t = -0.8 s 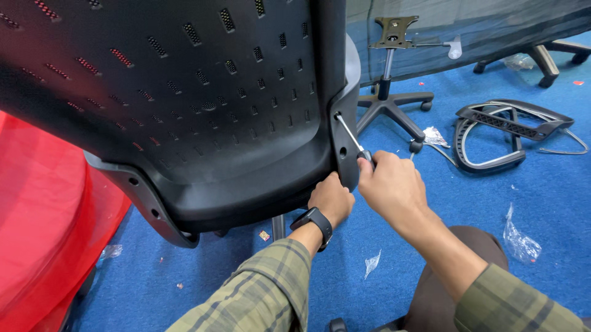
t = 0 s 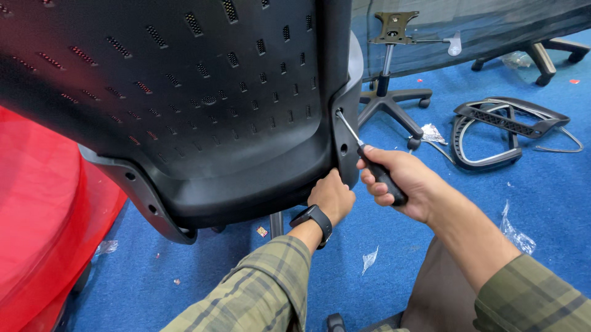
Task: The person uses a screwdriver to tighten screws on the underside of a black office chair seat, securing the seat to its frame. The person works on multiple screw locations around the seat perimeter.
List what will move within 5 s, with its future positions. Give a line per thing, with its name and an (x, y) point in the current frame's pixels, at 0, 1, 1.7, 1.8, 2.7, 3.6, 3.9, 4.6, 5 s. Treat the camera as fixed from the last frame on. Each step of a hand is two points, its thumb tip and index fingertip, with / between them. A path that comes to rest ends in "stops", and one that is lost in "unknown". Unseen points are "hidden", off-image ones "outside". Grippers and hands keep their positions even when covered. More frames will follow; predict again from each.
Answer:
right hand: (368, 145)/(363, 165) (363, 154)/(358, 172) (361, 164)/(357, 180) (355, 169)/(360, 181) (366, 163)/(373, 177) (376, 154)/(371, 173) (366, 164)/(375, 180) (373, 161)/(361, 169) (371, 166)/(373, 169)

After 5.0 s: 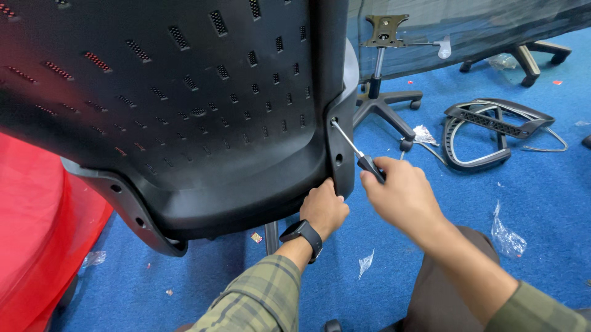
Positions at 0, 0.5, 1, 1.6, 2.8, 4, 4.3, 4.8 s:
right hand: (367, 174)/(370, 177) (361, 171)/(359, 177) (375, 170)/(371, 186) (371, 181)/(381, 180) (368, 173)/(365, 180) (374, 178)/(379, 178) (381, 168)/(372, 178) (375, 174)/(374, 180)

